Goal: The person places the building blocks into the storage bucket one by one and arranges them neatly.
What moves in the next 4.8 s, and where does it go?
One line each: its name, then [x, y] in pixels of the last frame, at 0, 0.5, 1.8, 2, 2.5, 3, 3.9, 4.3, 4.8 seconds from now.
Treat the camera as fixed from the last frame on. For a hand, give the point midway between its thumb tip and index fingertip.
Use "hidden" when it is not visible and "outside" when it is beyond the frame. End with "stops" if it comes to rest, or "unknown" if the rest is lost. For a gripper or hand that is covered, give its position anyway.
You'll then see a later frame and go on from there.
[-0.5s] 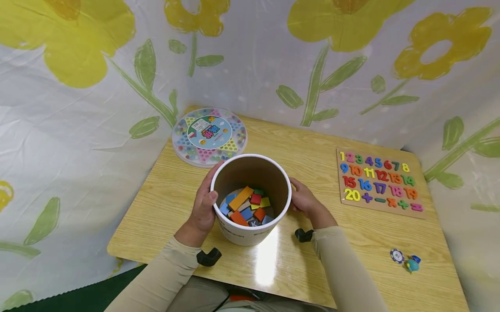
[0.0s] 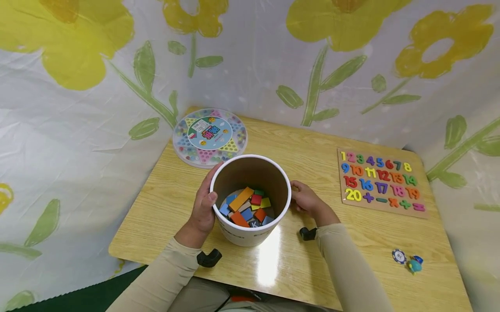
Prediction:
dark blue cube block: hidden hidden [308, 179] [287, 183] [244, 222] stops
light green cube block: hidden [284, 224] [284, 224] [284, 224] [284, 224] [286, 221] [298, 215] [301, 191] [250, 215]
right hand: [278, 189] [280, 202] [298, 182] [280, 185] [288, 189] [278, 215] [290, 212] [294, 190] [291, 194]

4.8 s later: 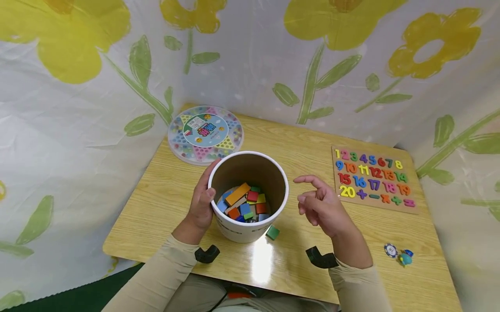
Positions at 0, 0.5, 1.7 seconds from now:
dark green cube block: [273, 232] [273, 232] [292, 182]
right hand: [288, 191] [264, 231] [286, 184]

